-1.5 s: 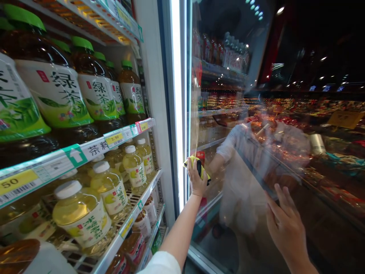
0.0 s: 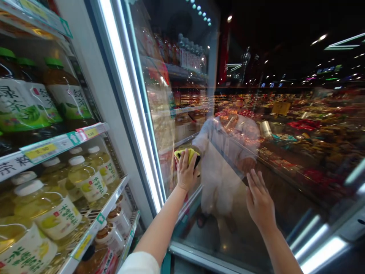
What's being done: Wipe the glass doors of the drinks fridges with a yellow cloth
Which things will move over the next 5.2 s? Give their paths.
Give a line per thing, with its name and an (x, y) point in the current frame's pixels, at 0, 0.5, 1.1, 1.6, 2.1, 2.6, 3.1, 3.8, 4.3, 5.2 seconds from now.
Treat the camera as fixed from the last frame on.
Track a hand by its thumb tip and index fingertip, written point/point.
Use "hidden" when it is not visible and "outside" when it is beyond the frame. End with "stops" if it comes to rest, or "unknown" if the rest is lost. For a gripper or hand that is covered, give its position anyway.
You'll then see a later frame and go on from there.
yellow and black cloth: (186, 158) (214, 146) (245, 156) (263, 168) (299, 175) (334, 180) (355, 142) (350, 156) (318, 137) (264, 139)
left hand: (197, 166)/(197, 155) (222, 160)/(222, 148) (247, 171)/(257, 162) (266, 182)/(280, 175) (294, 187)/(316, 185) (327, 194)/(343, 195) (348, 164)/outside (341, 173)/outside (316, 157)/(344, 144) (266, 155)/(281, 140)
right hand: (247, 188)/(248, 174) (259, 189)/(259, 174) (276, 193)/(275, 176) (298, 195)/(296, 178) (343, 206)/(335, 186) outside/(364, 191) outside outside outside (312, 175)/(321, 155)

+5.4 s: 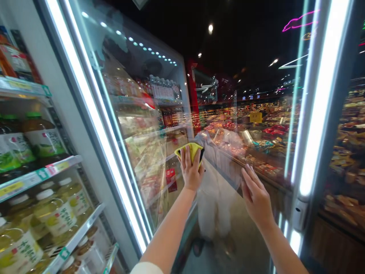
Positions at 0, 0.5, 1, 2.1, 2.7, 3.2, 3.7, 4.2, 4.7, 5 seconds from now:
yellow and black cloth: (189, 154) (182, 167) (171, 165) (130, 166) (133, 175) (132, 155) (130, 157) (144, 142) (163, 139) (190, 147)
left hand: (200, 162)/(199, 150) (192, 173)/(189, 162) (179, 173)/(179, 162) (139, 167)/(131, 158) (139, 174)/(129, 166) (140, 154)/(136, 143) (140, 158)/(136, 146) (155, 148)/(150, 135) (174, 147)/(173, 134) (195, 160)/(201, 149)
right hand: (244, 183)/(242, 167) (226, 184)/(221, 169) (210, 185)/(201, 172) (186, 187)/(179, 174) (185, 189)/(180, 175) (187, 188)/(182, 174) (190, 187)/(185, 173) (204, 170)/(195, 158) (214, 158)/(203, 146) (222, 158)/(212, 145)

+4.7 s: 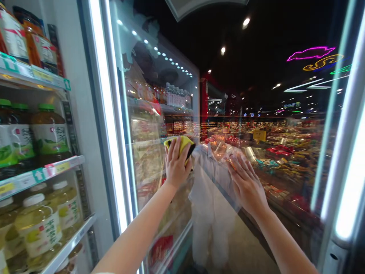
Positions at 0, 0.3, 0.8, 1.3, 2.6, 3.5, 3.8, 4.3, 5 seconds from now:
yellow and black cloth: (180, 148) (208, 161) (222, 158) (251, 168) (311, 150) (320, 139) (298, 138) (278, 139) (194, 125)
left hand: (189, 158)/(191, 144) (211, 175)/(220, 164) (227, 171)/(238, 160) (249, 185)/(266, 177) (309, 169)/(328, 163) (315, 161)/(334, 154) (301, 155)/(323, 145) (277, 155)/(296, 145) (208, 136)/(209, 119)
right hand: (235, 176)/(228, 162) (245, 177)/(237, 162) (263, 181)/(257, 166) (294, 189)/(283, 171) (340, 205)/(314, 187) outside/(350, 156) (363, 171)/(343, 149) (321, 160)/(309, 139) (266, 156)/(259, 139)

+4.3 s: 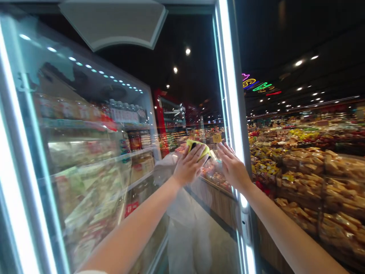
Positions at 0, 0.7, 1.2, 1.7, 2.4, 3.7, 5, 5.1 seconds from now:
yellow and black cloth: (198, 149) (124, 148) (106, 161) (93, 168) (38, 161) (62, 129) (156, 126) (143, 121)
left hand: (199, 162)/(208, 152) (141, 156)/(140, 141) (120, 166)/(118, 150) (104, 174)/(104, 158) (52, 163)/(44, 148) (78, 137)/(76, 121) (158, 141)/(167, 129) (150, 132)/(157, 118)
right hand: (223, 160)/(213, 147) (189, 165)/(179, 153) (165, 171)/(155, 159) (152, 176)/(143, 165) (142, 181)/(125, 168) (153, 158)/(139, 146) (187, 148)/(176, 140) (194, 146)/(181, 139)

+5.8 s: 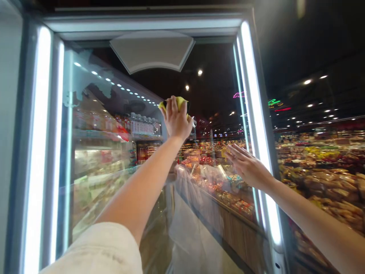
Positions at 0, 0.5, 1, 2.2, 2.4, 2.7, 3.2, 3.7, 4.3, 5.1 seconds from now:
yellow and black cloth: (174, 108) (206, 110) (235, 132) (269, 135) (264, 120) (257, 90) (258, 86) (275, 140) (265, 118) (277, 163)
glass fridge door with light strips: (154, 160) (154, 160) (154, 160) (154, 160) (154, 160) (154, 160) (167, 147) (162, 153) (162, 148) (170, 154)
left hand: (188, 118)/(189, 101) (215, 124)/(220, 108) (238, 146)/(245, 131) (249, 151)/(258, 133) (247, 150)/(256, 132) (258, 136)/(262, 121) (260, 143)/(262, 124) (261, 159)/(261, 137) (263, 167)/(265, 143) (263, 178)/(271, 153)
right hand: (237, 163)/(223, 153) (249, 168)/(233, 162) (263, 169)/(248, 162) (269, 146)/(262, 135) (266, 128)/(260, 118) (263, 95)/(255, 88) (261, 93)/(255, 83) (278, 144)/(271, 134) (266, 123)/(261, 116) (280, 167)/(276, 155)

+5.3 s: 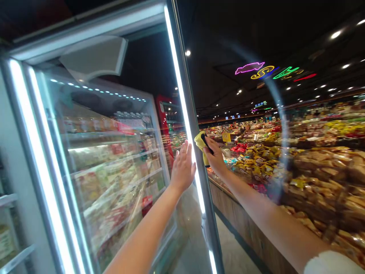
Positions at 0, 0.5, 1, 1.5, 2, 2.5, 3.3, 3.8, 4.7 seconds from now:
yellow and black cloth: (202, 143) (191, 104) (187, 96) (185, 80) (203, 142) (204, 164) (214, 209) (220, 225) (211, 208)
glass fridge door with light strips: (128, 156) (128, 165) (128, 166) (128, 167) (135, 166) (138, 169) (135, 170) (135, 165) (124, 178)
left hand: (192, 163)/(191, 143) (196, 156)/(196, 136) (198, 149)/(195, 130) (199, 151)/(196, 131) (193, 158)/(195, 140) (192, 160)/(198, 143) (200, 172)/(208, 163) (202, 173)/(210, 167) (192, 191)/(197, 163)
right hand: (204, 147)/(201, 137) (192, 106)/(189, 98) (188, 97)/(184, 88) (185, 84)/(182, 73) (204, 147)/(199, 138) (210, 174)/(202, 165) (219, 216)/(209, 212) (222, 227)/(219, 212) (214, 220)/(207, 199)

